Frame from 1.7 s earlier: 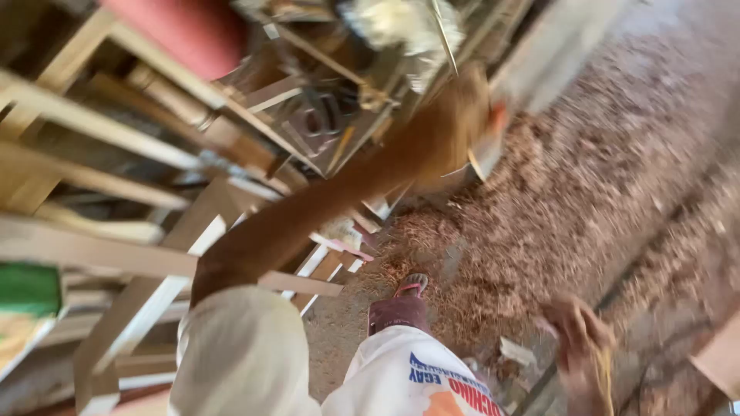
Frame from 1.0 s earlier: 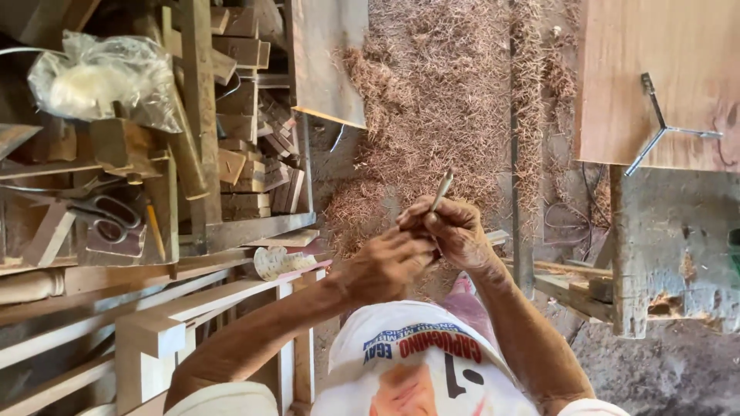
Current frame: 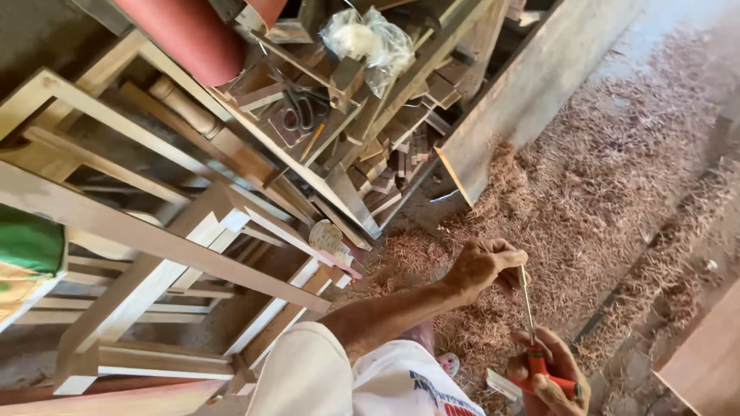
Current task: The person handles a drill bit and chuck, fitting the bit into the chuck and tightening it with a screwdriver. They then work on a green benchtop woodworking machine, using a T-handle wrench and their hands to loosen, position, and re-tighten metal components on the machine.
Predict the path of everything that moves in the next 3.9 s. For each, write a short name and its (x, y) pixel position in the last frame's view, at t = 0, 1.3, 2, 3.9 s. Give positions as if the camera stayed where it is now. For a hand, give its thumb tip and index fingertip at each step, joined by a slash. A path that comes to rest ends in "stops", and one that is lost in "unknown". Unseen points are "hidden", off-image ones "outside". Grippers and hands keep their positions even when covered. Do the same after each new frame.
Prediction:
red T-handle driver: (534, 344) (490, 110) (508, 147) (503, 172)
left hand: (521, 254)/(522, 262) (462, 39)/(476, 44) (503, 84)/(519, 66) unknown
right hand: (540, 373)/(540, 330) (479, 140)/(495, 110) (513, 184)/(515, 164) (515, 184)/(512, 168)

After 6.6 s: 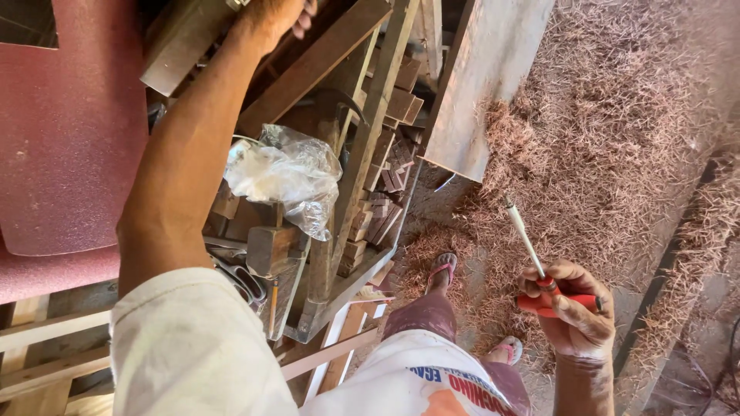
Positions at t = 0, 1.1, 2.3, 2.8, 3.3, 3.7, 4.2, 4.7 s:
red T-handle driver: (542, 276) outside outside outside outside outside outside outside
left hand: outside/(314, 4) (667, 373)/(682, 361) outside outside outside outside outside outside
right hand: (561, 302)/(554, 279) outside outside outside outside outside outside outside

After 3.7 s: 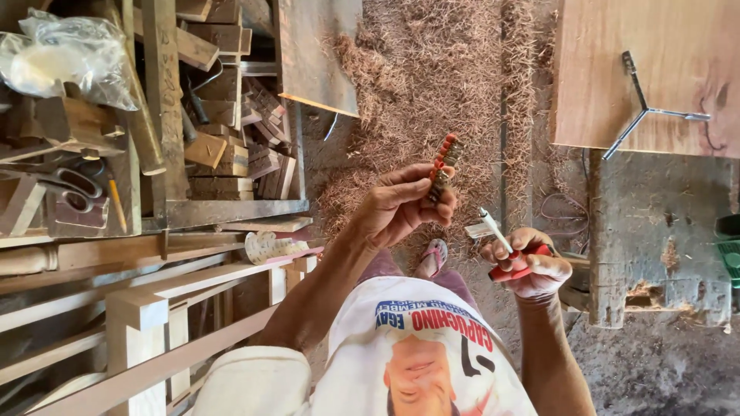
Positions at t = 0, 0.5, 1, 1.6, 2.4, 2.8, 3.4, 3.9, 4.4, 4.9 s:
red T-handle driver: (510, 251) (474, 222) (452, 216) (444, 226) (416, 190) (320, 191) (235, 202) (324, 166) (357, 166) (244, 187)
red strip of screwdriver bits: (444, 168) (397, 170) (360, 178) (350, 178) (317, 235) (238, 262) (81, 263) (91, 99) (85, 108) outside
left hand: (422, 180)/(449, 169) (385, 185)/(406, 169) (366, 194)/(381, 170) (361, 181)/(373, 187) (356, 212)/(367, 222) (296, 228)/(318, 234) (145, 221)/(171, 223) (90, 111)/(87, 113) (81, 111)/(73, 106) (257, 219)/(265, 188)
right hand: (537, 263)/(521, 245) (500, 231)/(484, 215) (476, 222)/(459, 206) (460, 241)/(450, 218) (421, 218)/(413, 202) (325, 226)/(324, 209) (249, 225)/(246, 214) (346, 161)/(331, 156) (378, 159)/(364, 156) (231, 224)/(207, 173)

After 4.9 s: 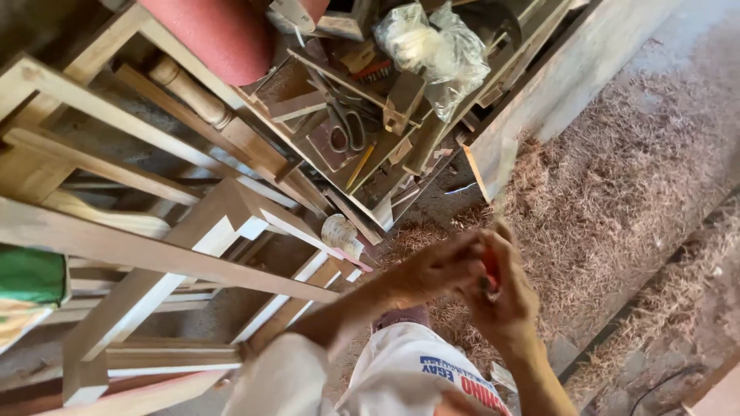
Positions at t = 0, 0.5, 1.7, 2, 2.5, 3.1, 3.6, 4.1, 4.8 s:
red T-handle driver: (493, 257) (346, 73) hidden hidden hidden hidden hidden hidden hidden
left hand: (472, 284)/(486, 258) (355, 85)/(337, 85) unknown
right hand: (463, 278)/(491, 232) (478, 281)/(500, 246) outside outside outside outside outside outside outside

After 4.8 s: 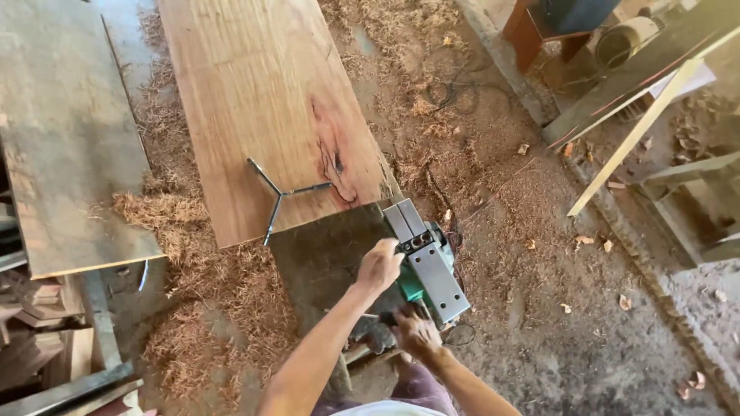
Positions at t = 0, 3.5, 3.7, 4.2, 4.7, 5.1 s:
left hand: (400, 257)/(394, 248) (313, 408)/(313, 410) (311, 408)/(313, 408) (312, 410)/(313, 409) stops
right hand: (395, 329)/(394, 313) (409, 243)/(417, 243) (409, 242)/(413, 240) stops

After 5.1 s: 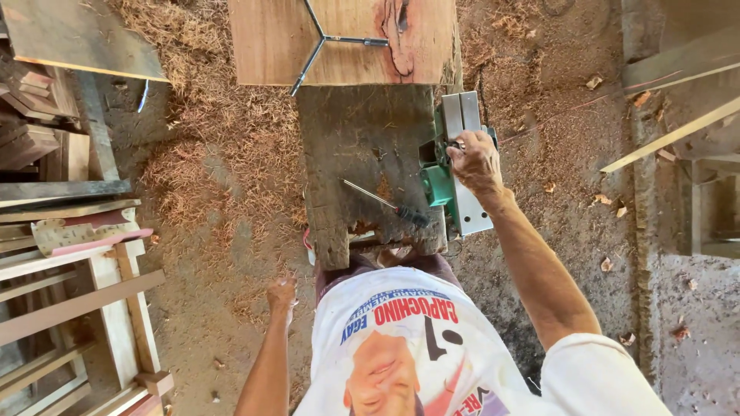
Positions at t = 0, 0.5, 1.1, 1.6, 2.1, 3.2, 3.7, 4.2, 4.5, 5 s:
left hand: (296, 275)/(295, 277) (298, 279)/(298, 278) (298, 278)/(297, 277) (297, 278)/(297, 278) (296, 279)/(296, 279) (272, 299)/(273, 298) (282, 268)/(281, 267) (362, 194)/(364, 191) (447, 172)/(443, 153) (449, 159)/(449, 151)
right hand: (451, 147)/(457, 143) (453, 147)/(456, 142) (454, 149)/(459, 142) (456, 147)/(455, 144) (456, 146)/(458, 148) (365, 168)/(371, 161) (479, 146)/(483, 152) (472, 139)/(478, 147) (485, 144)/(488, 148) (481, 155)/(482, 146)

